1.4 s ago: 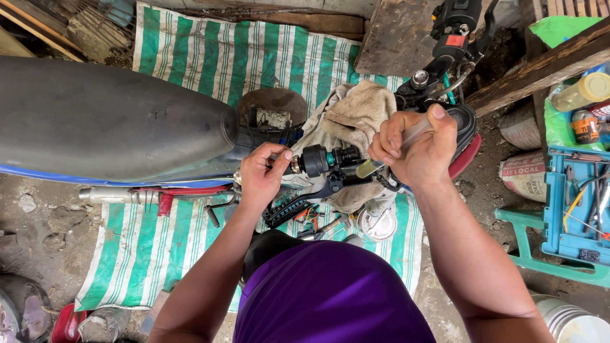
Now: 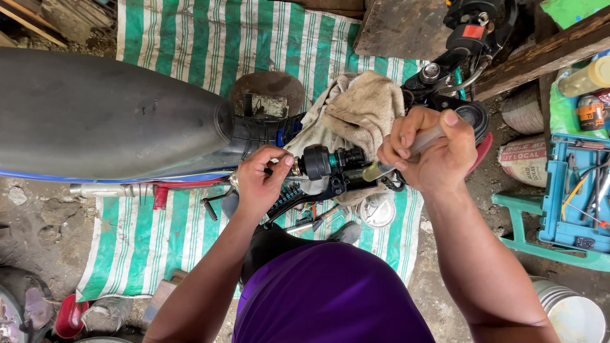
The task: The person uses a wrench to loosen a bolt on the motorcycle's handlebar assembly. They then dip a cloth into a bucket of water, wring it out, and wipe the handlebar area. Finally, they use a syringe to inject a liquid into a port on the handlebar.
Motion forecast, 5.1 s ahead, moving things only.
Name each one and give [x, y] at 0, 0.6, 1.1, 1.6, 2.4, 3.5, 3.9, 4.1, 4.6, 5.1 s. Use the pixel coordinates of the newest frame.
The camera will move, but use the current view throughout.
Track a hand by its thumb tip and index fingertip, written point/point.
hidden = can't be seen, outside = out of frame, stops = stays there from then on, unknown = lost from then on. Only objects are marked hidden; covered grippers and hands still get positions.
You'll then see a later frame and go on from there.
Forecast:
clear plastic syringe: [408, 150] [402, 152] [399, 152] [396, 153] [394, 153] [391, 155] stops
right hand: [447, 114]/[408, 146] [439, 117]/[406, 146] [428, 116]/[401, 138] [423, 116]/[400, 135] [415, 117]/[398, 127] [408, 118]/[396, 126] [407, 120]/[396, 125] [406, 120]/[396, 125] stops

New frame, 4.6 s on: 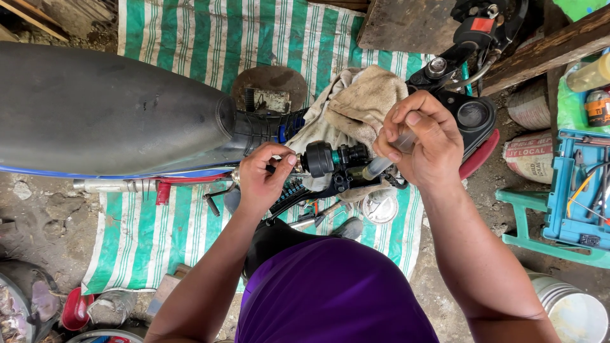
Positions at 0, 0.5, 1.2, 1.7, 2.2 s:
clear plastic syringe: [394, 152] [393, 154] [407, 153] [420, 161] [435, 203]
left hand: [294, 154]/[295, 155] [294, 154]/[295, 155] [295, 154]/[295, 154] [293, 154]/[292, 149] [368, 250]/[369, 241]
right hand: [409, 115]/[399, 119] [406, 117]/[398, 121] [443, 121]/[429, 121] [471, 145]/[465, 138] [469, 204]/[463, 188]

